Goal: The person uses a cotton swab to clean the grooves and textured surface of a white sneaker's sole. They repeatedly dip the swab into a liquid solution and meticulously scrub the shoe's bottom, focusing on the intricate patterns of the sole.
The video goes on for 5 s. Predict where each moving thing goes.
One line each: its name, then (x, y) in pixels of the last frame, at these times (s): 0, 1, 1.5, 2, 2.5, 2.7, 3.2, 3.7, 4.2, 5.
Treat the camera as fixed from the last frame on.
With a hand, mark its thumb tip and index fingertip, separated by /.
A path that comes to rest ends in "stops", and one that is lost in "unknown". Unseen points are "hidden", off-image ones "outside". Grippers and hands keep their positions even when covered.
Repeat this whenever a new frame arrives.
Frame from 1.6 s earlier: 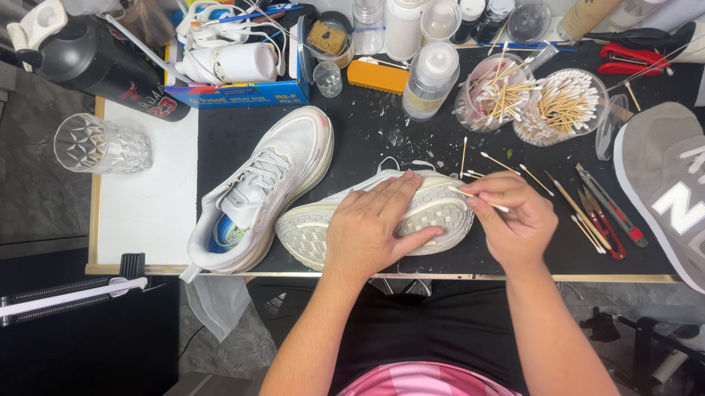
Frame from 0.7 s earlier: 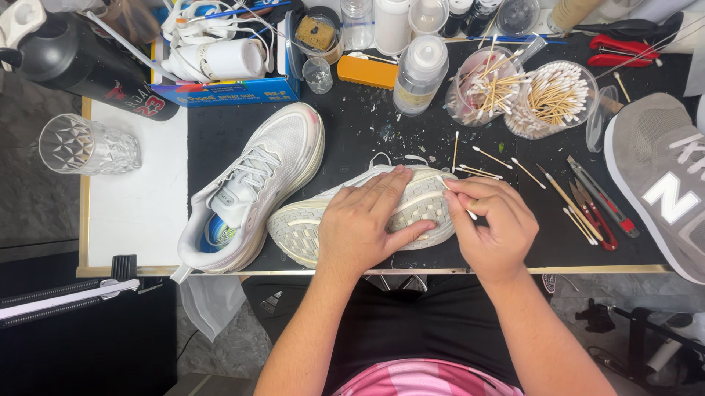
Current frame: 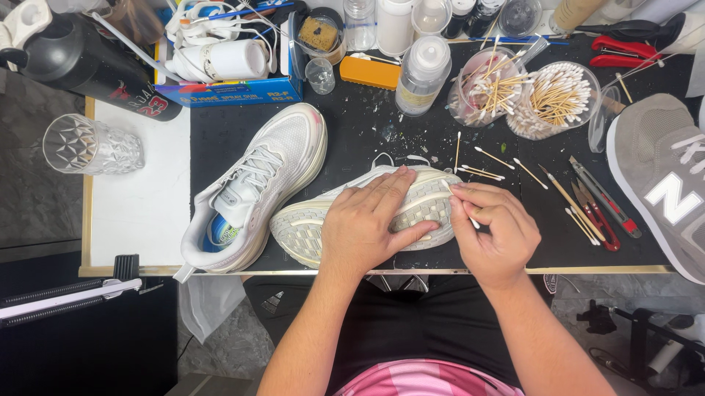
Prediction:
wooden cotton swab: (460, 204) (478, 191) (477, 188) (478, 184) (479, 183) (473, 185) stops
right hand: (451, 193)/(470, 211) (468, 189)/(484, 193) (470, 189)/(485, 192) (467, 184)/(489, 187) (469, 183)/(485, 185) (463, 185)/(481, 189) (468, 183)/(485, 187) (464, 186)/(483, 190) (465, 182)/(484, 186) (465, 188)/(484, 191)

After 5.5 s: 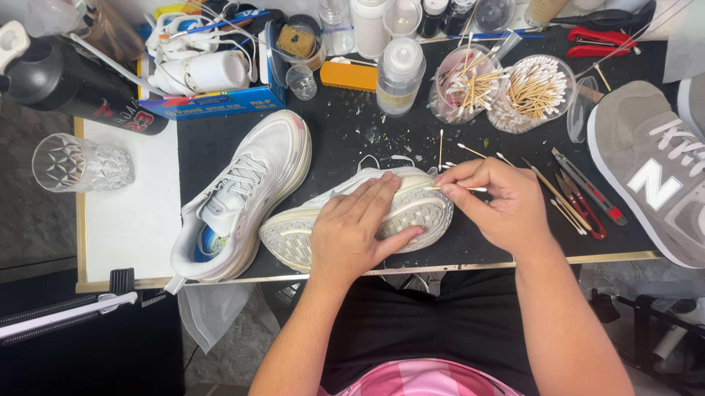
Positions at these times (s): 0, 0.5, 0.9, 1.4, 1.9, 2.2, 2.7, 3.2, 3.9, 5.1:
wooden cotton swab: (455, 188) (455, 188) (452, 188) (464, 183) (455, 194) (450, 194) (446, 194) (448, 181) (450, 184) (487, 148)
right hand: (448, 189)/(462, 191) (446, 188)/(462, 192) (447, 192)/(461, 192) (457, 183)/(475, 185) (442, 196)/(458, 194) (443, 196)/(453, 192) (435, 199)/(448, 192) (436, 182)/(440, 177) (434, 186)/(440, 183) (481, 149)/(505, 136)

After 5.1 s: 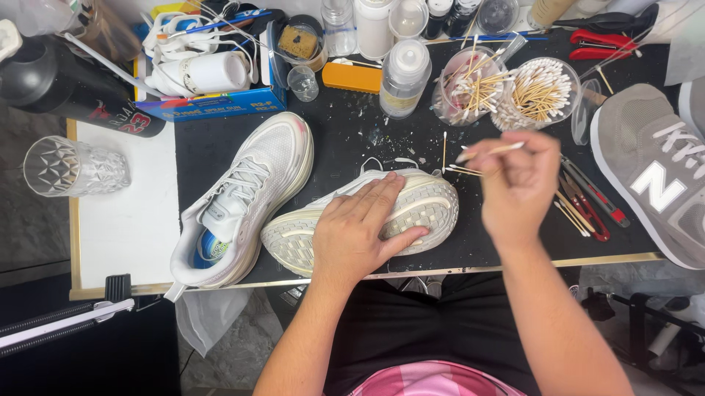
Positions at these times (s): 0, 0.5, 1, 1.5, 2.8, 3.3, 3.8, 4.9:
wooden cotton swab: (466, 172) (466, 172) (464, 176) (469, 104) (463, 194) stops
right hand: (486, 152)/(510, 139) (479, 121)/(504, 84) (473, 181)/(478, 176) (471, 111)/(474, 106) (452, 194)/(465, 192) stops

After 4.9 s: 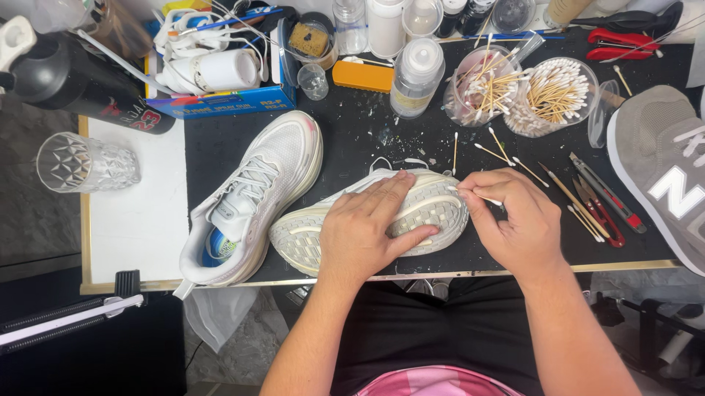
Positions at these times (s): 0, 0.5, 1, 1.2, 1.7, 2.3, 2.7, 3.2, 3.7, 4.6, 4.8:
wooden cotton swab: (475, 196) (478, 199) (476, 203) (474, 197) (473, 198) (480, 193) (473, 199) (468, 201) (469, 197) (468, 54) (483, 95)
right hand: (463, 190)/(479, 192) (464, 197)/(476, 197) (463, 196)/(478, 198) (463, 193)/(476, 193) (462, 194)/(475, 195) (469, 195)/(482, 193) (463, 199)/(476, 198) (459, 198)/(472, 202) (461, 194)/(472, 198) (453, 44)/(469, 53) (472, 98)/(487, 104)

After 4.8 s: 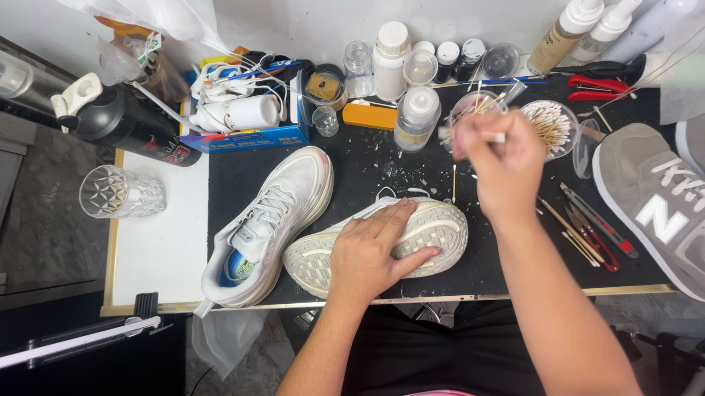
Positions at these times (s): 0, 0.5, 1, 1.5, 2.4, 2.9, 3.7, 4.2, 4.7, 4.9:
wooden cotton swab: (474, 135) (469, 223) (465, 227) (466, 231) (471, 227) (470, 227) (471, 232) (463, 241) (492, 225) (478, 227)
right hand: (464, 137)/(477, 143) (462, 225)/(472, 226) (455, 225)/(465, 230) (457, 225)/(468, 230) (460, 222)/(471, 227) (460, 222)/(472, 228) (460, 227)/(472, 234) (451, 226)/(469, 239) (486, 224)/(498, 223) (469, 230)/(481, 224)

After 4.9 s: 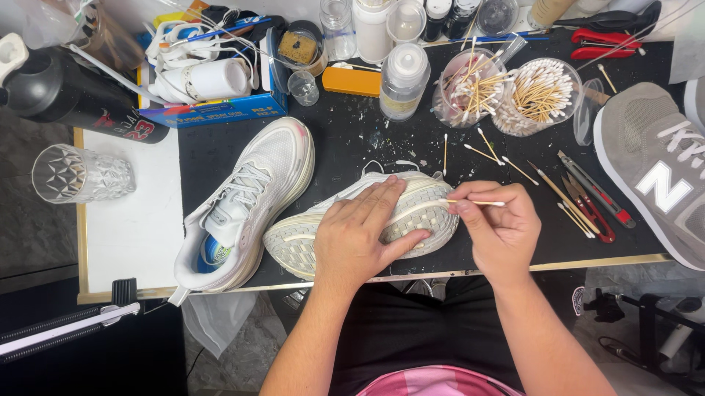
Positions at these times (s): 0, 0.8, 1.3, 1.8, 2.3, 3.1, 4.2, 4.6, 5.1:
wooden cotton swab: (473, 201) (461, 196) (459, 195) (455, 200) (455, 199) (455, 204) (447, 206) (453, 205) (476, 200)
right hand: (463, 205)/(476, 198) (450, 195)/(462, 194) (449, 195)/(461, 197) (447, 203)/(458, 197) (444, 199)/(458, 196) (439, 201)/(456, 200) (437, 200)/(449, 205) (442, 197)/(455, 204) (462, 195)/(476, 198)

